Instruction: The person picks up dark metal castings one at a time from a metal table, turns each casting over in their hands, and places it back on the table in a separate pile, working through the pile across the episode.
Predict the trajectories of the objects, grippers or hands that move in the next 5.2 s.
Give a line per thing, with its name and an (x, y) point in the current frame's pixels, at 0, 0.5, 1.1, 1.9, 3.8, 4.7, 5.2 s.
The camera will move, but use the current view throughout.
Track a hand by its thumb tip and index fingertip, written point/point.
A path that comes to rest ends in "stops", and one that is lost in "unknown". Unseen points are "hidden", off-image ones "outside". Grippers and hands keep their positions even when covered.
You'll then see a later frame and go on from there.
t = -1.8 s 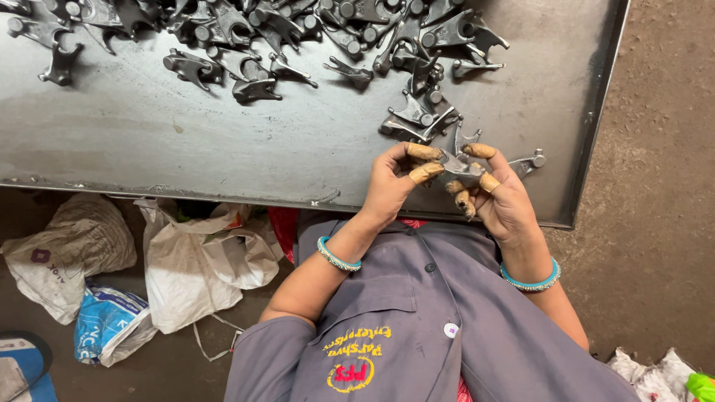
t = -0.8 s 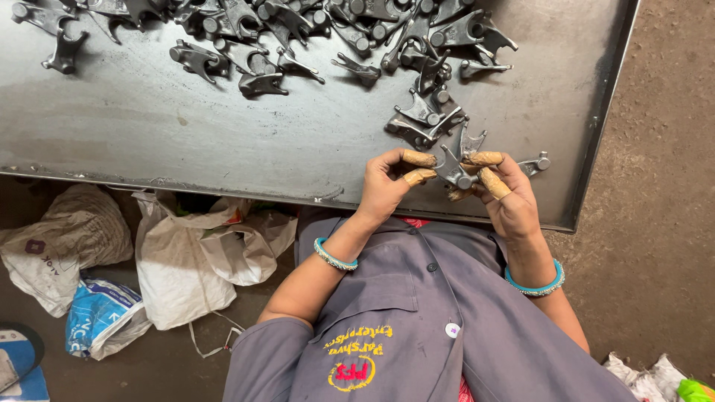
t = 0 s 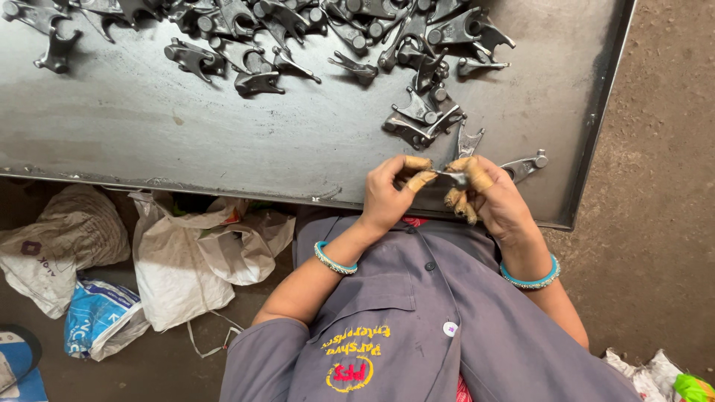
dark metal fork casting: (468, 142) (468, 142) (463, 142) (457, 160) outside hidden hidden
dark metal fork casting: (444, 119) (444, 119) (444, 119) (444, 119) (462, 144) (474, 163) (458, 175)
dark metal fork casting: (404, 130) (404, 130) (404, 130) (404, 130) (404, 130) (424, 151) (416, 144)
left hand: (431, 174)/(424, 163) (429, 174)/(424, 161) (425, 173)/(423, 162) (415, 162)/(414, 134) outside (416, 153)/(415, 127) (431, 172)/(427, 162)
right hand: (474, 163)/(455, 170) (525, 93)/(551, 69) (455, 165)/(470, 150) (458, 178)/(477, 157) (455, 151)/(461, 135) (481, 180)/(497, 161) (480, 171)/(457, 168)

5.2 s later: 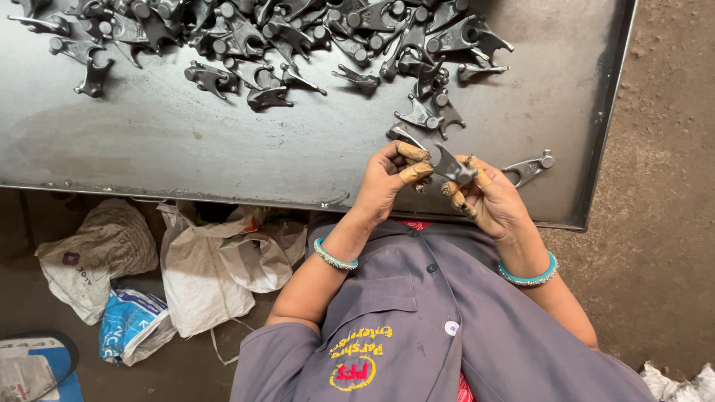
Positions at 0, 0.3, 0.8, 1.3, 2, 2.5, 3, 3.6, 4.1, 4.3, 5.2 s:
dark metal fork casting: (451, 168) (451, 164) (430, 173) (464, 146) hidden hidden hidden hidden hidden hidden hidden
dark metal fork casting: (420, 115) (420, 115) (420, 115) (420, 115) (441, 154) (478, 157) (461, 148) hidden hidden hidden hidden
dark metal fork casting: (407, 136) (407, 136) (407, 136) (407, 136) (405, 144) (414, 150) (428, 150) stops
dark metal fork casting: (447, 113) (447, 113) (447, 113) (447, 113) (447, 113) (447, 113) (447, 113) (445, 106) (466, 124) (466, 139) (468, 139)
left hand: (425, 166)/(422, 156) (422, 167)/(420, 158) (407, 162)/(407, 151) (394, 154)/(387, 136) (402, 158)/(393, 130) (412, 165)/(406, 131) (419, 177)/(416, 153) (418, 175)/(415, 157) (419, 175)/(418, 154) (418, 175)/(414, 158) (418, 176)/(414, 160)
right hand: (476, 163)/(454, 162) (482, 160)/(454, 158) (447, 191)/(459, 161) (477, 152)/(483, 129) (445, 171)/(462, 161) (504, 140)/(494, 149) (482, 131)/(486, 136) (438, 116)/(456, 91) (473, 136)/(493, 113) (483, 136)/(487, 117) (467, 146)/(485, 126)

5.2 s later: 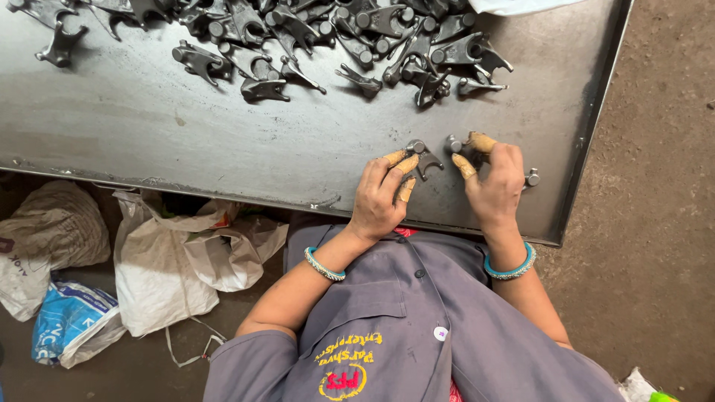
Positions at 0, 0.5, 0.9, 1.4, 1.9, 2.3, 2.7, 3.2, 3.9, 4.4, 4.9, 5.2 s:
dark metal fork casting: (423, 156) (423, 156) (423, 156) (423, 156) (435, 137) (432, 154) (434, 170) (429, 171) (400, 169) (133, 223) hidden hidden
dark metal fork casting: (464, 150) (457, 151) (434, 168) (314, 172) (156, 273) hidden hidden hidden hidden hidden hidden hidden
dark metal fork casting: (361, 82) (361, 82) (361, 82) (361, 82) (361, 82) (361, 82) (361, 82) (361, 82) (361, 82) (361, 82) (355, 98) (354, 96)
left hand: (411, 182)/(408, 165) (409, 182)/(405, 165) (428, 193)/(419, 160) (327, 168)/(318, 152) (169, 259)/(148, 273) (153, 252)/(137, 267) (268, 157)/(249, 144) (407, 176)/(403, 151) (387, 179)/(377, 174) (137, 204)/(131, 220) (128, 132)/(68, 126) (225, 60)/outside
right hand: (460, 155)/(479, 138) (450, 161)/(469, 143) (438, 179)/(458, 160) (411, 171)/(428, 141) (432, 151)/(434, 138) (426, 160)/(426, 152) (453, 170)/(457, 142) (452, 169)/(449, 141) (410, 172)/(405, 164) (377, 126)/(374, 91) (369, 118)/(357, 90) (371, 115)/(357, 87)

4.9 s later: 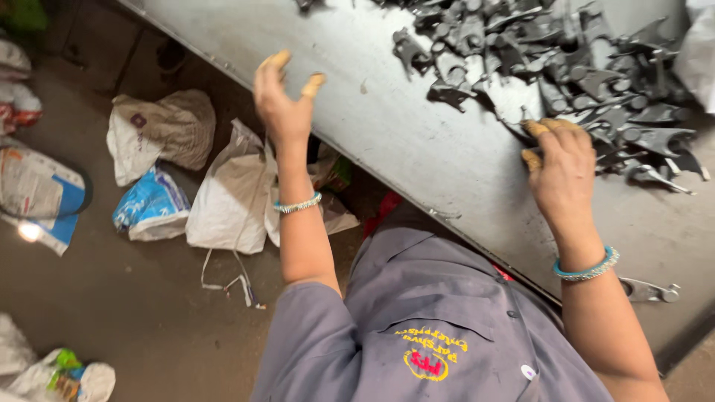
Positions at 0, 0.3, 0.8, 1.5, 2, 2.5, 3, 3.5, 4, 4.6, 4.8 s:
dark metal fork casting: (525, 134) (533, 131) (537, 163) (576, 240) (574, 241) (572, 245) (581, 245) (572, 243) (594, 265) (589, 256) (588, 261)
dark metal fork casting: hidden hidden hidden hidden (560, 130) (402, 112) hidden hidden hidden hidden hidden
dark metal fork casting: hidden hidden hidden hidden hidden hidden hidden (487, 210) (545, 192) stops
dark metal fork casting: (449, 96) (449, 96) (456, 110) hidden hidden hidden hidden hidden hidden hidden hidden
dark metal fork casting: (411, 53) (408, 47) (413, 96) hidden hidden hidden hidden hidden hidden hidden hidden
left hand: (323, 79)/(289, 56) (428, 55)/outside (450, 95)/(435, 3) (579, 208)/(565, 157) (584, 149)/(559, 142) (398, 113)/(389, 114) (255, 115)/(237, 116) (481, 228)/(481, 153) (548, 203)/(537, 162) (571, 260)/(583, 228) (563, 256)/(570, 240)
right hand: (526, 156)/(532, 127) (534, 155)/(539, 124) (533, 183)/(540, 156) (572, 256)/(583, 240) (567, 254)/(582, 240) (570, 257)/(582, 241) (581, 258)/(593, 251) (561, 254)/(582, 244) (574, 273)/(614, 270) (612, 269)/(596, 261) (612, 269)/(594, 254)

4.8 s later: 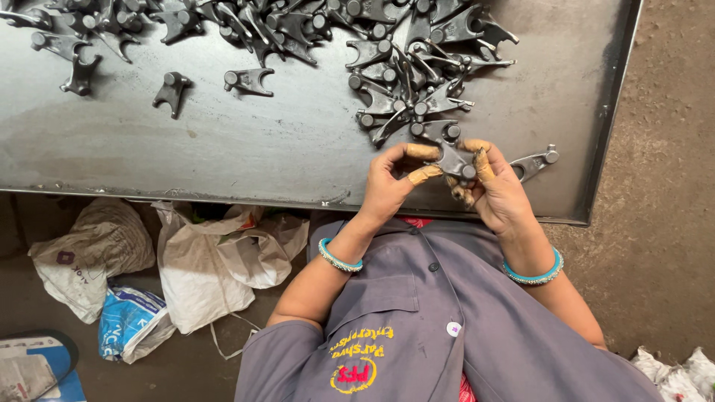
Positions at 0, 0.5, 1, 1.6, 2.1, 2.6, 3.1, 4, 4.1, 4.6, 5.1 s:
dark metal fork casting: (454, 163) (449, 169) (501, 106) hidden hidden hidden hidden hidden hidden hidden hidden
dark metal fork casting: (442, 131) (442, 131) (442, 131) (454, 162) (463, 163) (454, 166) (445, 162) (192, 253) (203, 266) hidden hidden
dark metal fork casting: hidden (420, 130) (418, 133) (416, 150) (435, 144) (436, 134) (436, 134) (436, 134) (436, 134) (423, 145) (438, 156)
left hand: (435, 171)/(434, 153) (427, 169)/(428, 160) (418, 165)/(428, 121) (410, 161)/(404, 142) (424, 160)/(424, 143) (432, 162)/(438, 147) (416, 154)/(421, 154) (183, 243)/(174, 260) (187, 260)/(180, 274) (155, 230)/(151, 234) (361, 141)/(352, 129)
right hand: (483, 155)/(466, 150) (467, 163)/(450, 163) (466, 119)/(484, 93) (464, 175)/(476, 146) (472, 171)/(490, 150) (469, 175)/(490, 149) (473, 151)/(460, 155) (425, 166)/(437, 153) (429, 167)/(442, 154) (420, 161)/(434, 131) (450, 161)/(447, 148)

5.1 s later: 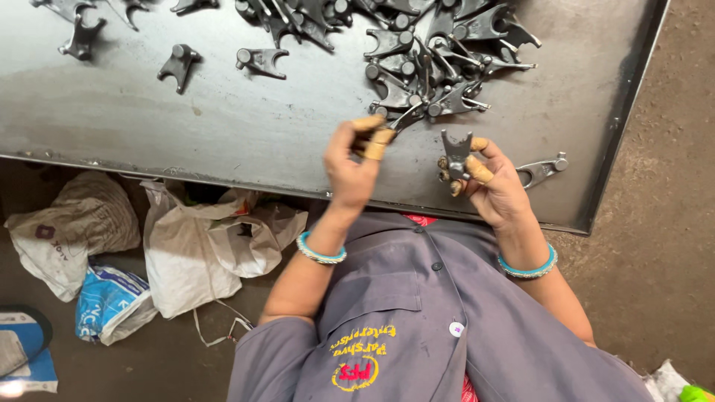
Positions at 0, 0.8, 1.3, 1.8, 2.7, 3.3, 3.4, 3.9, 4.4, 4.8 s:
dark metal fork casting: (452, 103) (449, 103) (461, 154) (455, 156) (446, 171) (143, 189) (134, 198) hidden hidden hidden
dark metal fork casting: (407, 116) (407, 116) (407, 130) (417, 136) (455, 143) (476, 143) (474, 149) (474, 146) (477, 157) (474, 163)
dark metal fork casting: (394, 97) (394, 97) (400, 106) (401, 119) (431, 130) stops
left hand: (384, 132)/(376, 119) (403, 149)/(377, 92) (406, 154)/(389, 114) (411, 165)/(395, 130) (436, 170)/(430, 162) (125, 196)/(133, 210) (109, 203)/(120, 216) (134, 204)/(131, 201) (211, 125)/(201, 122) (437, 160)/(429, 136)
right hand: (471, 160)/(467, 146) (440, 128)/(437, 94) (481, 176)/(470, 169) (448, 171)/(473, 154) (450, 183)/(478, 159) (476, 159)/(485, 149) (482, 162)/(486, 153) (470, 162)/(488, 149) (504, 155)/(494, 154) (502, 155)/(486, 160)

